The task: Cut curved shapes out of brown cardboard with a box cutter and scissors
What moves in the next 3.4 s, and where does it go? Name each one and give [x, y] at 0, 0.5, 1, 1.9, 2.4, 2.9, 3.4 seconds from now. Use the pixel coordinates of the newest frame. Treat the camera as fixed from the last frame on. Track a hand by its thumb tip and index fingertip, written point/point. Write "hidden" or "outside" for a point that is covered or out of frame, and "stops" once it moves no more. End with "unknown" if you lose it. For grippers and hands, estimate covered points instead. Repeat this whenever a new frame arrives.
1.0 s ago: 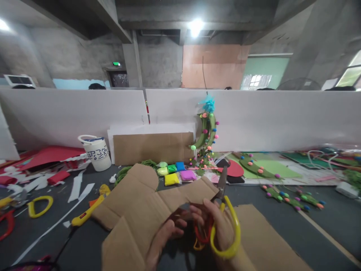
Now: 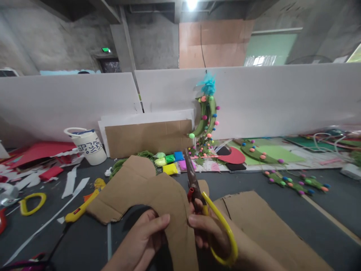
yellow-handled scissors: [203, 202] [199, 199] [214, 175] [221, 203] [209, 221] [199, 221] [198, 229]
curved brown cardboard cutout: [168, 200] [172, 208] [206, 227] [134, 172] [148, 174] [157, 174] [164, 183]
left hand: [173, 216]/[181, 207] [167, 264]/[180, 234] [175, 251]/[179, 239] [153, 192]/[150, 199] [155, 196]/[151, 208] [157, 197]/[155, 206] [162, 204]/[157, 215]
right hand: [188, 218]/[187, 219] [189, 205]/[193, 210] [209, 193]/[209, 186] [215, 229]/[212, 211] [206, 246]/[205, 240] [192, 243]/[198, 241] [192, 254]/[194, 248]

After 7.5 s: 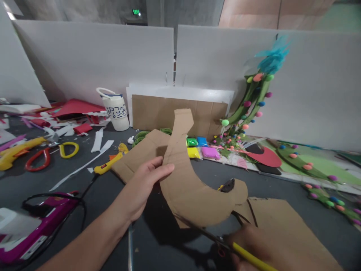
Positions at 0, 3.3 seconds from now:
left hand: [177, 167]/[181, 163] [174, 168]/[173, 161]

